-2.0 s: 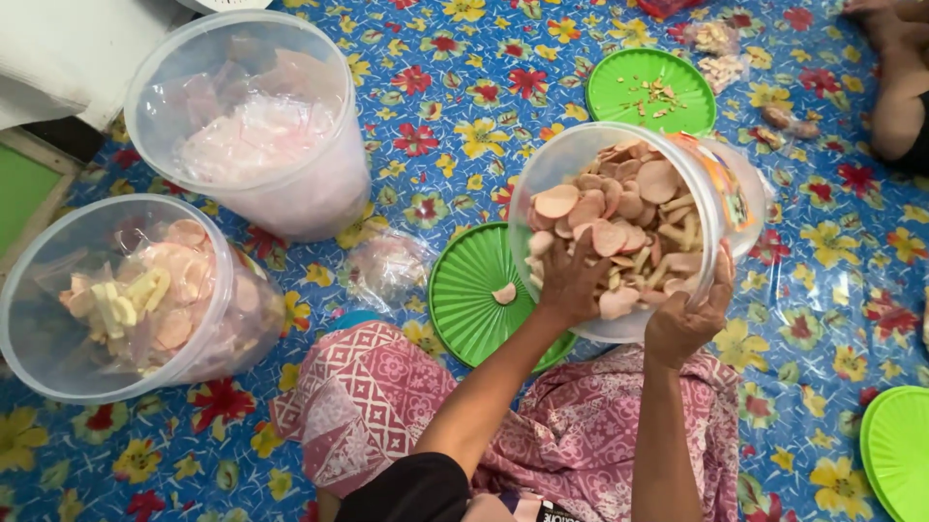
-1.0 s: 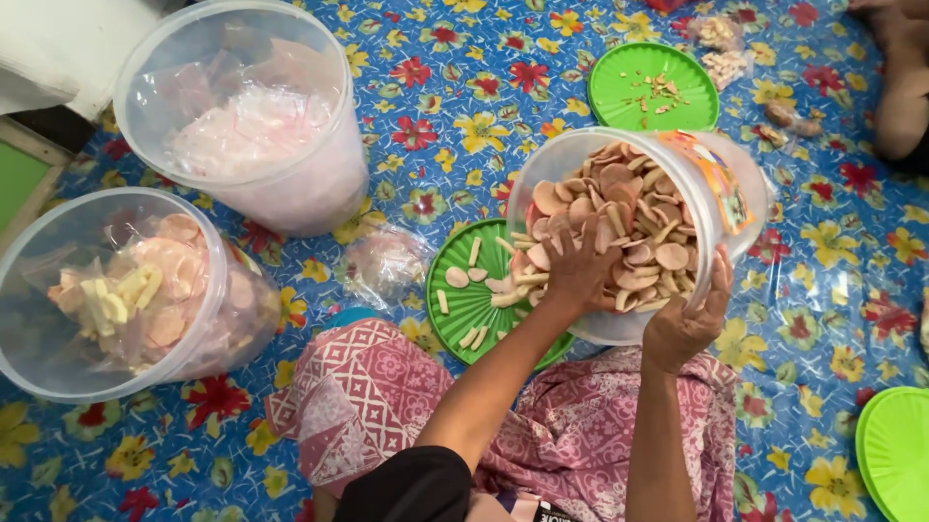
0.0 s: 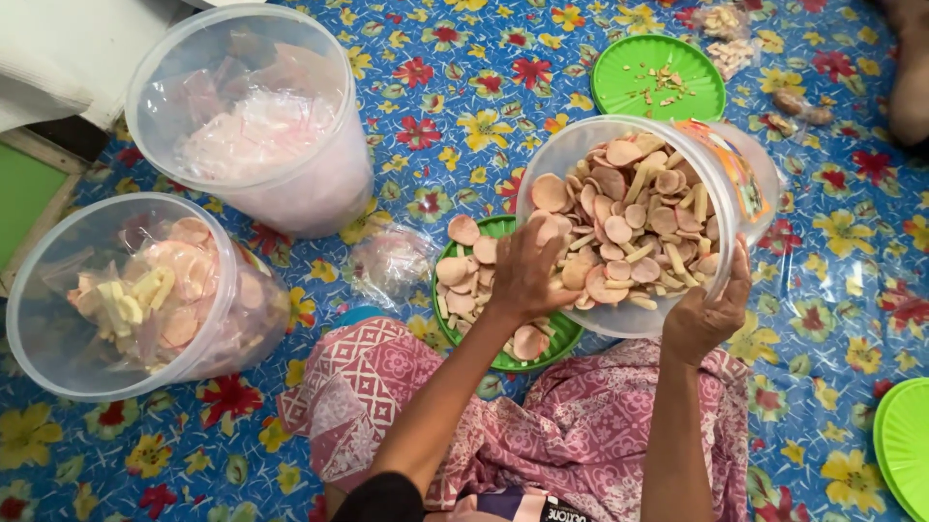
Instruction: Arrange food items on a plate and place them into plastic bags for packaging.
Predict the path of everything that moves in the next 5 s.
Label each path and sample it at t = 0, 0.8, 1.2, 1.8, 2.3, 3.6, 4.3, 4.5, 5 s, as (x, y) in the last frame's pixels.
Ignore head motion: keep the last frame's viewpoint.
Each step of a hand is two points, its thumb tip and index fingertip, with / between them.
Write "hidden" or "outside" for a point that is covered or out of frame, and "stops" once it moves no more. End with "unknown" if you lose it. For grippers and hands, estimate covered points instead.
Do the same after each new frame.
clear plastic tub of loose crackers: (646, 225) (651, 224) (664, 216) (791, 207) (776, 226) (740, 230) stops
pile of pink and yellow crackers: (486, 287) (492, 286) (496, 292) (511, 287) stops
left hand: (580, 293)/(562, 242) (584, 298)/(577, 259) (545, 288)/(531, 266) (504, 304)/(503, 290) (429, 268)/(426, 258) (474, 257)/(478, 217) (445, 256)/(450, 244) (422, 302)/(421, 288) (459, 285)/(447, 278)
right hand: (704, 297)/(737, 243) (712, 300)/(748, 245) (733, 288)/(784, 251) (809, 315)/(883, 297) (847, 305)/(899, 328) (572, 334)/(563, 317) stops

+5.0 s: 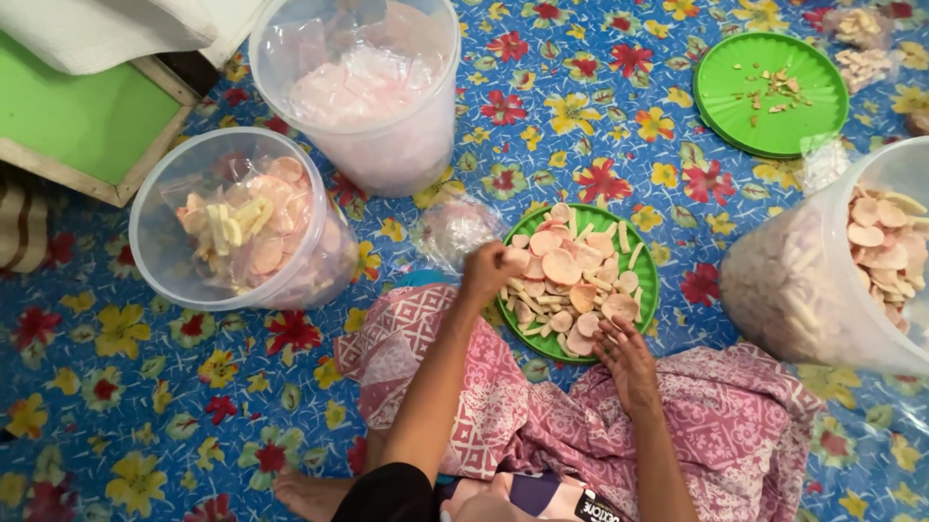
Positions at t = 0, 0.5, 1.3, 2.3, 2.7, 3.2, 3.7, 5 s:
small clear plastic bag: hidden hidden (453, 234) (579, 325) (618, 326) (595, 326) (586, 311) (592, 332)
left hand: (521, 269)/(510, 261) (476, 247)/(456, 231) (454, 233)/(448, 227) (572, 319)/(572, 310) (495, 250)/(464, 234) (588, 310)/(578, 275) (570, 302)/(572, 277) (590, 327)/(586, 325)
right hand: (622, 337)/(615, 317) (620, 337)/(614, 318) (619, 340)/(613, 319) (614, 335)/(610, 333) (623, 333)/(621, 328) (620, 330)/(616, 323) (615, 328)/(609, 318) (602, 330)/(604, 328)

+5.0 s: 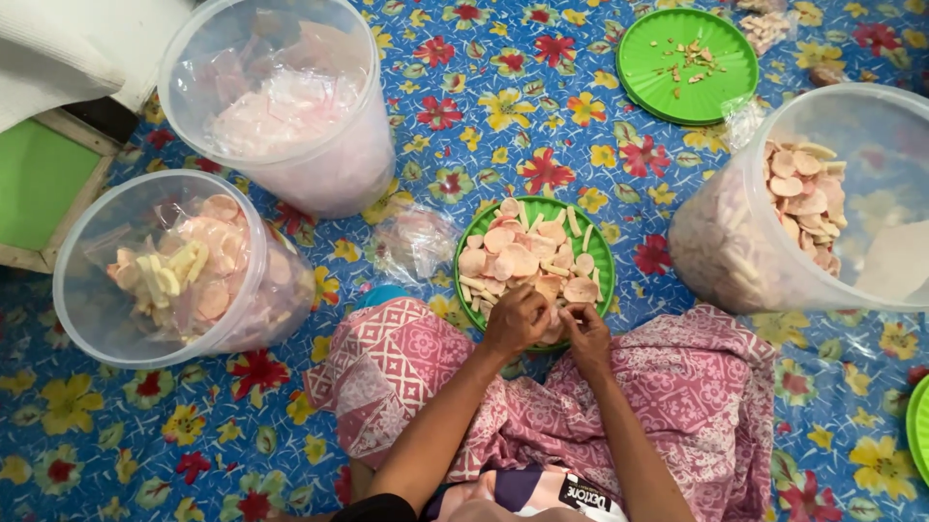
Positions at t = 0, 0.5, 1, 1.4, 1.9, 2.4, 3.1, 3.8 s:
small clear plastic bag: (553, 315) (553, 314) (546, 298) (549, 303) (534, 290) (484, 273) (507, 272) (532, 287)
left hand: (549, 310)/(545, 309) (549, 316)/(546, 311) (535, 286)/(540, 275) (546, 309)/(547, 284) (528, 285)/(523, 275) (468, 253)/(462, 245) (499, 261)/(495, 251) (519, 281)/(518, 270)
right hand: (563, 311)/(565, 309) (559, 317)/(551, 312) (558, 310)/(563, 297) (558, 316)/(555, 309) (557, 297)/(552, 283) (526, 285)/(515, 270) (549, 262)/(553, 256) (553, 282)/(557, 275)

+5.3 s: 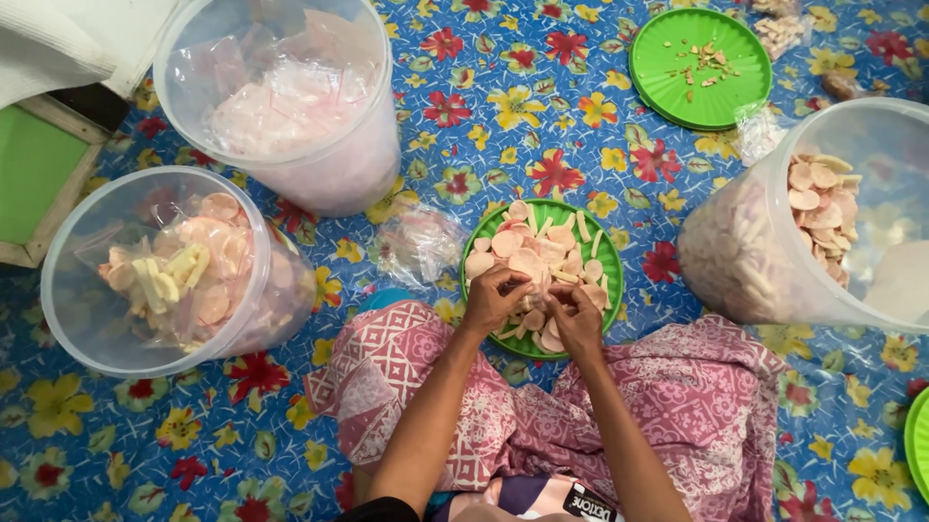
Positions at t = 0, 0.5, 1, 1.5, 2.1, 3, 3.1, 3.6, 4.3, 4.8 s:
left hand: (532, 288)/(532, 278) (537, 293)/(534, 282) (538, 302)/(539, 286) (539, 302)/(540, 284) (526, 281)/(525, 277) (530, 288)/(529, 284) (532, 291)/(531, 286) (536, 296)/(537, 291) (546, 302)/(542, 287) (548, 304)/(543, 263)
right hand: (542, 297)/(549, 289) (557, 296)/(559, 294) (565, 298)/(562, 295) (556, 301)/(548, 285) (573, 304)/(578, 279) (565, 312)/(579, 287) (574, 308)/(584, 286) (563, 299)/(574, 285) (555, 300)/(563, 284) (556, 302)/(565, 280)

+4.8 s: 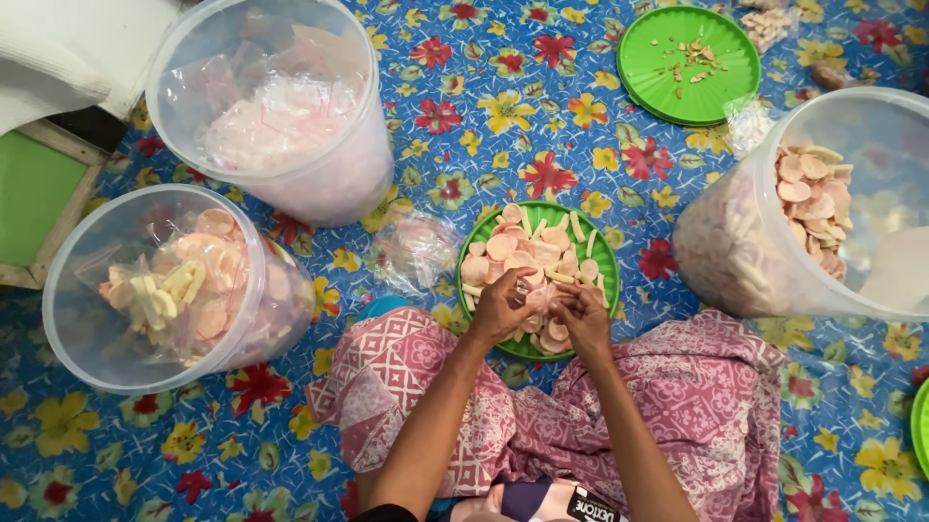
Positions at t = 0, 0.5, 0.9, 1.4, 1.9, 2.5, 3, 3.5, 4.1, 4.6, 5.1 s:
small clear plastic bag: (541, 304) (546, 309) (545, 311) (538, 306) (531, 306) (555, 322) (556, 320) (556, 331) (557, 319) (556, 321) (552, 328)
left hand: (543, 307)/(537, 266) (538, 305)/(540, 292) (546, 317)/(545, 296) (530, 296)/(529, 282) (529, 291)/(528, 276) (547, 315)/(548, 301) (550, 325)/(551, 307) (556, 332)/(559, 311) (557, 321)/(566, 296) (556, 317)/(553, 302) (551, 313)/(551, 308)
right hand: (552, 305)/(560, 282) (564, 303)/(577, 284) (551, 312)/(570, 285) (551, 305)/(556, 287) (536, 329)/(542, 314) (574, 324)/(580, 313) (565, 330)/(577, 312) (568, 323)/(577, 307) (573, 314)/(582, 301) (561, 325)/(577, 297) (561, 328)/(576, 301)

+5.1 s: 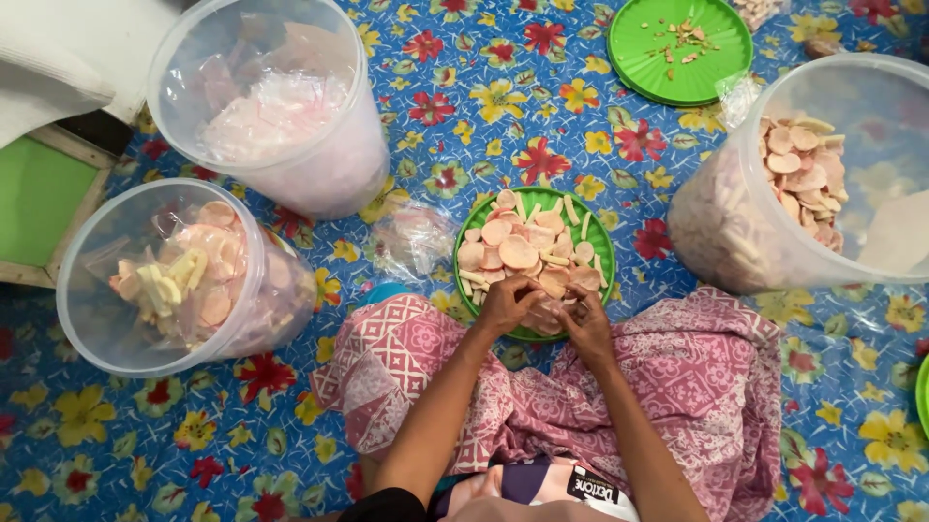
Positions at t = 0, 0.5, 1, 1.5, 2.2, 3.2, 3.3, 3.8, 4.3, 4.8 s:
small clear plastic bag: (547, 310) (548, 316) (508, 278) (133, 281) stops
small clear plastic bag: hidden hidden hidden hidden (393, 239) (549, 308) (551, 313) (545, 312) (529, 295) (538, 291)
left hand: (545, 293)/(544, 289) (545, 305)/(542, 304) (506, 268)/(503, 274) (275, 251)/(261, 238) (390, 244)/(383, 236) (548, 295)/(545, 292) (553, 304)/(552, 300) (543, 301)/(538, 294) (525, 281)/(521, 278) (527, 277)/(523, 273)
right hand: (555, 308)/(569, 282) (549, 314)/(552, 313) (572, 293)/(571, 308) (560, 292)/(559, 302) (564, 293)/(560, 298) (563, 305)/(557, 300) (560, 308)/(561, 304) (553, 307)/(556, 305) (846, 327)/(870, 315) (580, 286)/(579, 272)

